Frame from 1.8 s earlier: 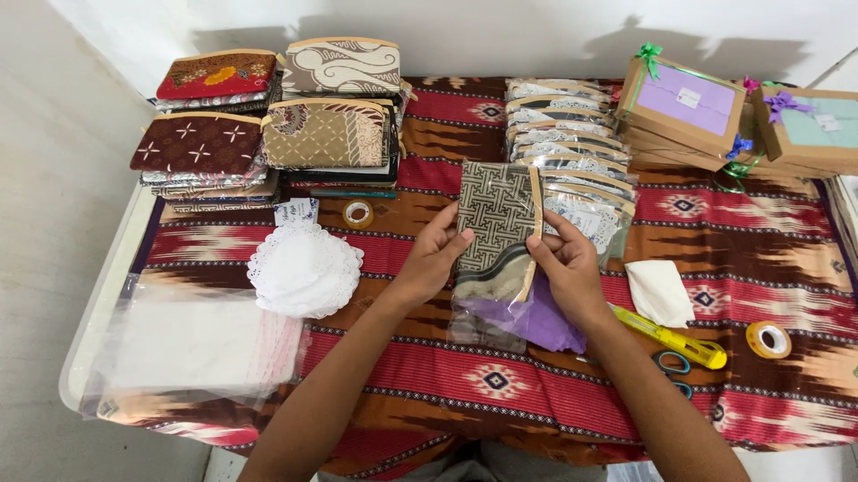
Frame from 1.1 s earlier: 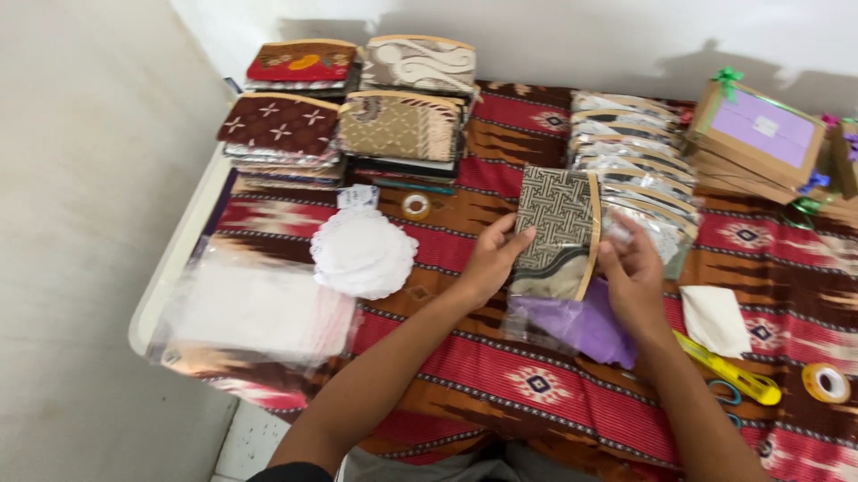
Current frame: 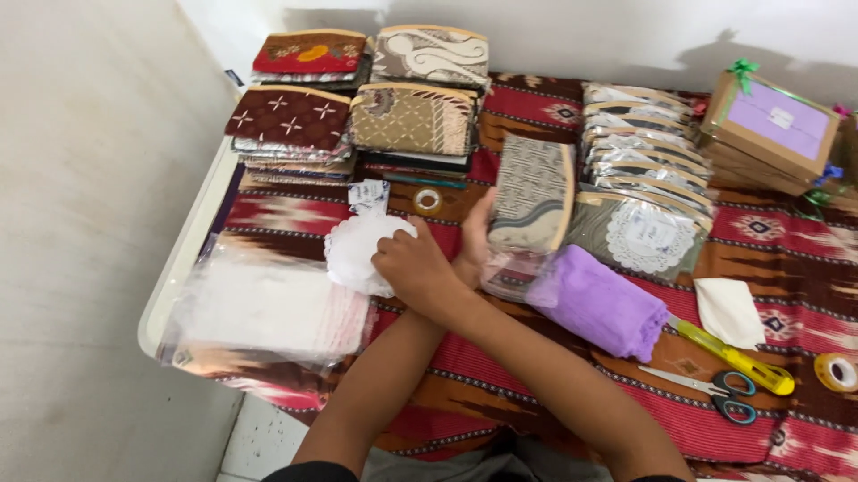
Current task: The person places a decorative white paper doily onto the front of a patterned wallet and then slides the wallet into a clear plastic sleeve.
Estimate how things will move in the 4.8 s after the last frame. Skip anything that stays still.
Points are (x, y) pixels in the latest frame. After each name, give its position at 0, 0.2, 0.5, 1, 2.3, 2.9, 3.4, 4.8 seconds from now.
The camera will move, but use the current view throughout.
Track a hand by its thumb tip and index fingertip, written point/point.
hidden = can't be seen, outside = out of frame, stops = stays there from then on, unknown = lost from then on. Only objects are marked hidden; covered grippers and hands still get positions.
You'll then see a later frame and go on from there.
grey patterned wallet in clear plastic sleeve: (531, 201) (526, 192) (530, 168) (487, 194) (471, 106) (453, 115) (455, 114) (451, 101)
white paper doily: (365, 252) (363, 248) (425, 223) (611, 116) (677, 196) (612, 152) (574, 147) (534, 159)
white paper doily: hidden hidden (405, 239) (396, 292) stops
left hand: (498, 189)/(523, 184) (484, 176)/(532, 178) (503, 183)/(550, 181) (448, 175)/(518, 186) (442, 103)/(495, 53) (431, 89)/(457, 79) (428, 83)/(469, 72) (418, 88)/(462, 67)
right hand: (387, 268)/(383, 264) (387, 258)/(385, 259) (425, 214)/(420, 213) (643, 113)/(652, 101) (690, 169)/(680, 162) (637, 167)/(628, 177) (560, 172)/(553, 166) (527, 195)/(490, 162)

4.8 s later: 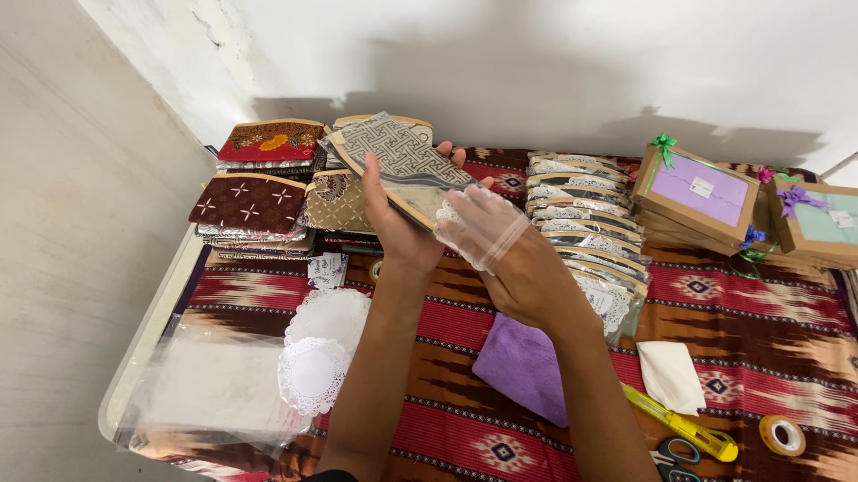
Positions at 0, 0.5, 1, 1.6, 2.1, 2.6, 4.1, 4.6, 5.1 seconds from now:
white paper doily: (472, 225) (475, 222) (477, 217) (471, 219) (463, 220) (457, 228) (441, 218) (446, 215) (433, 209)
left hand: (368, 160)/(413, 137) (374, 157)/(416, 137) (371, 158)/(421, 143) (371, 156)/(417, 144) (378, 158)/(427, 142) (367, 162)/(414, 138) (379, 162)/(431, 141) (391, 165)/(428, 138) (366, 161)/(412, 133)
right hand: (472, 255)/(436, 226) (477, 245)/(442, 211) (462, 241)/(452, 231) (477, 240)/(444, 216) (464, 248)/(444, 213) (455, 269)/(424, 220) (416, 298)/(433, 206) (411, 284)/(431, 203) (415, 296)/(415, 224)

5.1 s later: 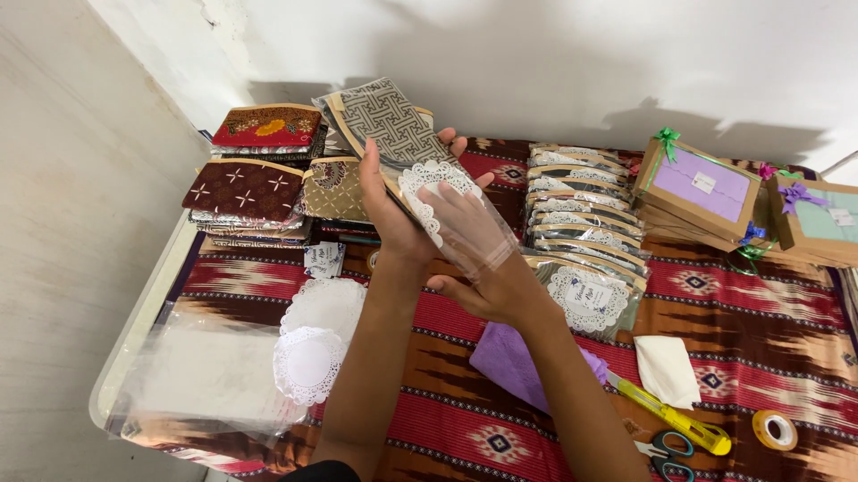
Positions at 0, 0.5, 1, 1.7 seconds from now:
grey patterned wallet in clear plastic sleeve: (397, 150) (399, 143) (411, 148) (427, 148)
white paper doily: (437, 198) (444, 198) (443, 190) (451, 182)
left hand: (368, 147)/(415, 120) (392, 155)/(434, 129) (380, 148)/(459, 126) (387, 152)/(474, 137)
right hand: (417, 287)/(418, 213) (416, 271)/(436, 185) (422, 278)/(432, 192) (424, 285)/(435, 197)

